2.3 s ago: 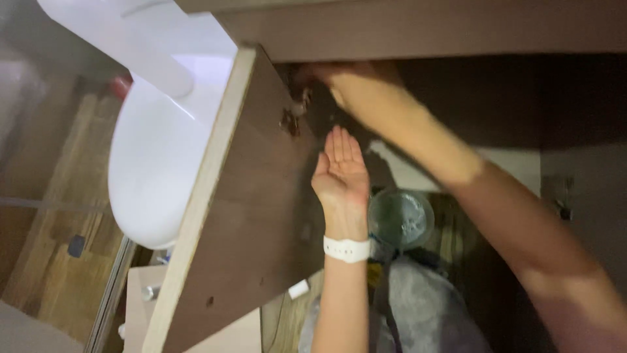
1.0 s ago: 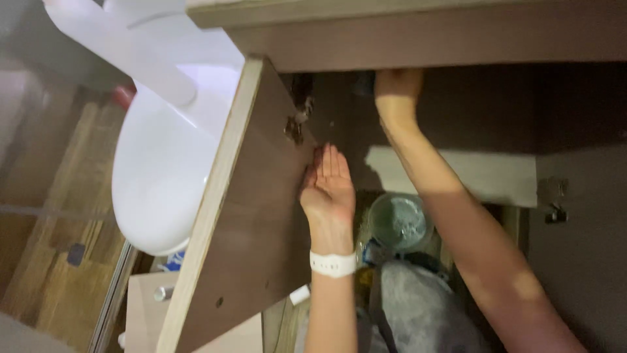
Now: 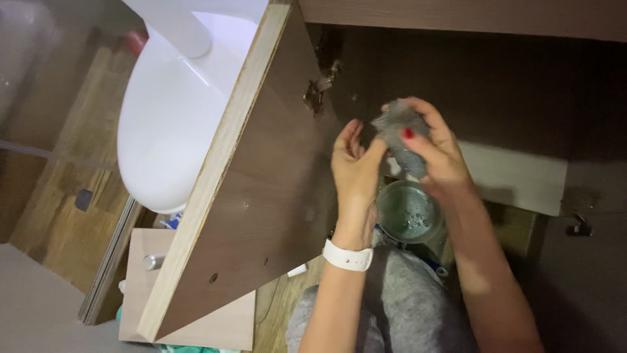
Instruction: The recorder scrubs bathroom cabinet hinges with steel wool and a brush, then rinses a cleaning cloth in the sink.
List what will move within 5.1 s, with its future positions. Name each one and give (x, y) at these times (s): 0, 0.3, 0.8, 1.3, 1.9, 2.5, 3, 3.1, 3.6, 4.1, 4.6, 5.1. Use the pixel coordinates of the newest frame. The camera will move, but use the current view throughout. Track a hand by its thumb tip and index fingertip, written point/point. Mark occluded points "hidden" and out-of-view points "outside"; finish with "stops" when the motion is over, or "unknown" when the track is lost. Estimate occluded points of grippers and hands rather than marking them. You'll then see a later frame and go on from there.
grey steel wool pad: (403, 135) (331, 74) (332, 77) (348, 63) (351, 63) (354, 62) (358, 59) (343, 88) (389, 65) (356, 117) (350, 103) (364, 110)
left hand: (379, 138)/(355, 120) (352, 152)/(351, 135) (361, 148)/(358, 128) (365, 143)/(367, 124) (350, 129)/(367, 107) (342, 129)/(359, 103) (339, 129)/(355, 102) (340, 128)/(360, 104) (330, 136)/(347, 113) (326, 130)/(342, 105) (326, 132)/(340, 112) (330, 136)/(348, 112)
right hand: (404, 134)/(403, 101) (351, 87)/(343, 62) (368, 76)/(337, 59) (367, 49)/(332, 37) (362, 74)/(313, 65) (367, 52)/(343, 37) (378, 68)/(351, 35) (359, 81)/(328, 66) (371, 37)/(383, 15) (351, 109)/(347, 96) (347, 94)/(342, 77) (363, 104)/(360, 88)

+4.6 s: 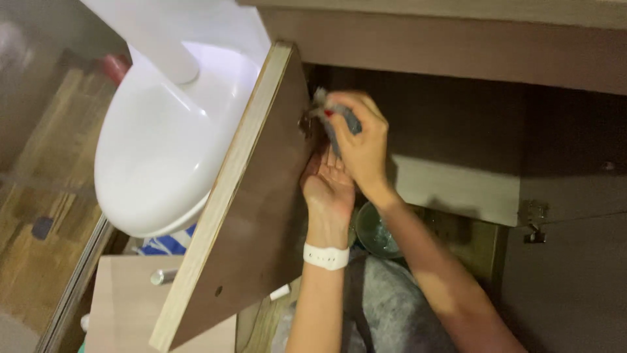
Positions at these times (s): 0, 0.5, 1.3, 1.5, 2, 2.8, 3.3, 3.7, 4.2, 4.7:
grey steel wool pad: (340, 122) (352, 128) (346, 95) (366, 104) (331, 133) (325, 139) (327, 123) (332, 151) (331, 147) (390, 200)
left hand: (316, 148)/(328, 130) (319, 152)/(334, 130) (318, 158)/(332, 138) (312, 160)/(327, 141) (311, 155)/(324, 137) (318, 163)/(335, 146) (311, 165)/(324, 151) (316, 166)/(323, 164) (320, 166)/(322, 167) (348, 189)/(365, 180)
right hand: (337, 114)/(333, 99) (351, 123)/(349, 109) (340, 84)/(341, 68) (358, 91)/(354, 81) (323, 131)/(320, 117) (316, 137)/(317, 124) (318, 132)/(311, 119) (320, 122)/(315, 114) (320, 140)/(316, 125) (392, 187)/(381, 180)

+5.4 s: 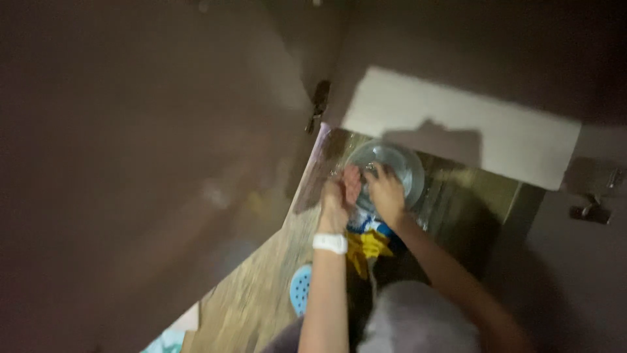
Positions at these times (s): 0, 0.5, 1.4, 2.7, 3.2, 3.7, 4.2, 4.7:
grey steel wool pad: (370, 175) (373, 178) (377, 185) (331, 91) (334, 98) (332, 97) (334, 113) (385, 139)
left hand: (341, 171)/(355, 166) (357, 167)/(366, 171) (363, 171)/(371, 174) (306, 102)/(317, 80) (318, 110)/(328, 95) (316, 109)/(319, 94) (347, 120)/(340, 107) (322, 134)/(338, 114)
right hand: (377, 189)/(368, 172) (378, 186)/(391, 195) (373, 188)/(372, 176) (338, 98)/(332, 92) (339, 109)/(330, 100) (333, 102)/(324, 93) (335, 123)/(323, 112) (381, 132)/(379, 120)

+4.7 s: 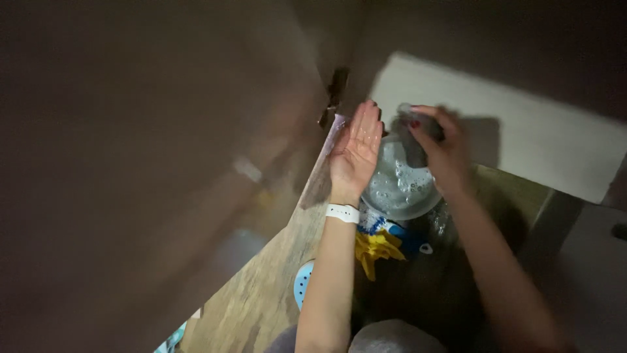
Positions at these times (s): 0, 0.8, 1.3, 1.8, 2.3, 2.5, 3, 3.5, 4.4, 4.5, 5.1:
grey steel wool pad: (416, 135) (407, 171) (392, 162) (347, 94) (343, 94) (346, 94) (341, 97) (346, 95) (345, 110) (346, 119) (351, 112)
left hand: (342, 126)/(361, 104) (349, 180)/(348, 173) (347, 175)/(352, 166) (340, 168)/(338, 152) (345, 164)/(348, 151) (346, 161)/(350, 148) (348, 143)/(351, 137) (350, 155)/(352, 148) (340, 156)/(347, 150) stops
right hand: (412, 127)/(410, 113) (393, 170)/(395, 158) (381, 161)/(383, 149) (366, 116)/(364, 110) (358, 102)/(340, 94) (356, 103)/(350, 95) (354, 99)/(343, 91) (354, 107)/(351, 100) (351, 93)/(345, 80) (347, 95)/(339, 82) (346, 99)/(338, 84)

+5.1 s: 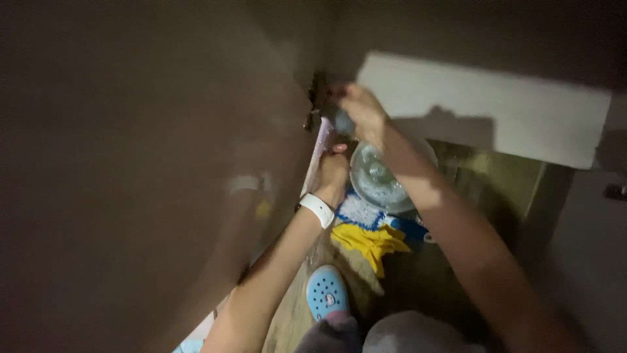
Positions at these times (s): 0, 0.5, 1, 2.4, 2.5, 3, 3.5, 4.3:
grey steel wool pad: (340, 114) (328, 137) (320, 140) (325, 140) (324, 157) (325, 129) stops
left hand: (338, 155)/(344, 147) (335, 154)/(345, 155) (339, 171)/(336, 169) (321, 193)/(329, 194) (326, 202)/(331, 204) (328, 192)/(333, 193) (330, 184)/(332, 181) (328, 178)/(333, 178)
right hand: (333, 101)/(324, 88) (327, 130)/(323, 122) (326, 130)/(324, 128) (320, 138)/(322, 129) (323, 144)/(323, 138) (330, 139)/(328, 129) (327, 139)/(320, 127) (326, 127)/(319, 121)

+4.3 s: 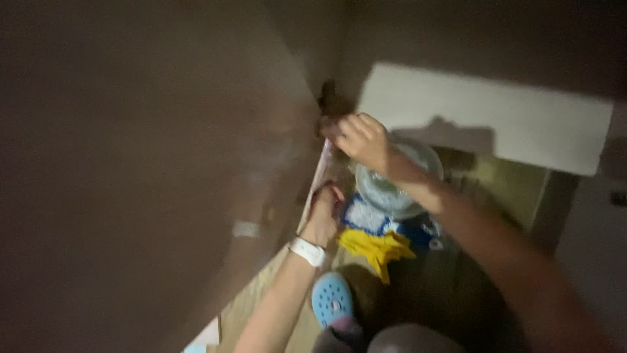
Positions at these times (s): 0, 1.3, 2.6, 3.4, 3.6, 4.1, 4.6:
grey steel wool pad: (330, 128) (330, 130) (336, 97) (336, 90) (337, 84) (337, 85) (336, 98)
left hand: (332, 181)/(337, 181) (333, 186)/(331, 177) (339, 171)/(342, 164) (351, 173)/(347, 159) (349, 171)/(346, 160) (344, 164)/(345, 156) (348, 176)/(343, 162)
right hand: (332, 131)/(326, 124) (339, 136)/(336, 131) (353, 97)/(348, 97) (351, 98)/(352, 100) (351, 94)/(354, 96) (351, 91)/(355, 96) (351, 108)/(351, 106)

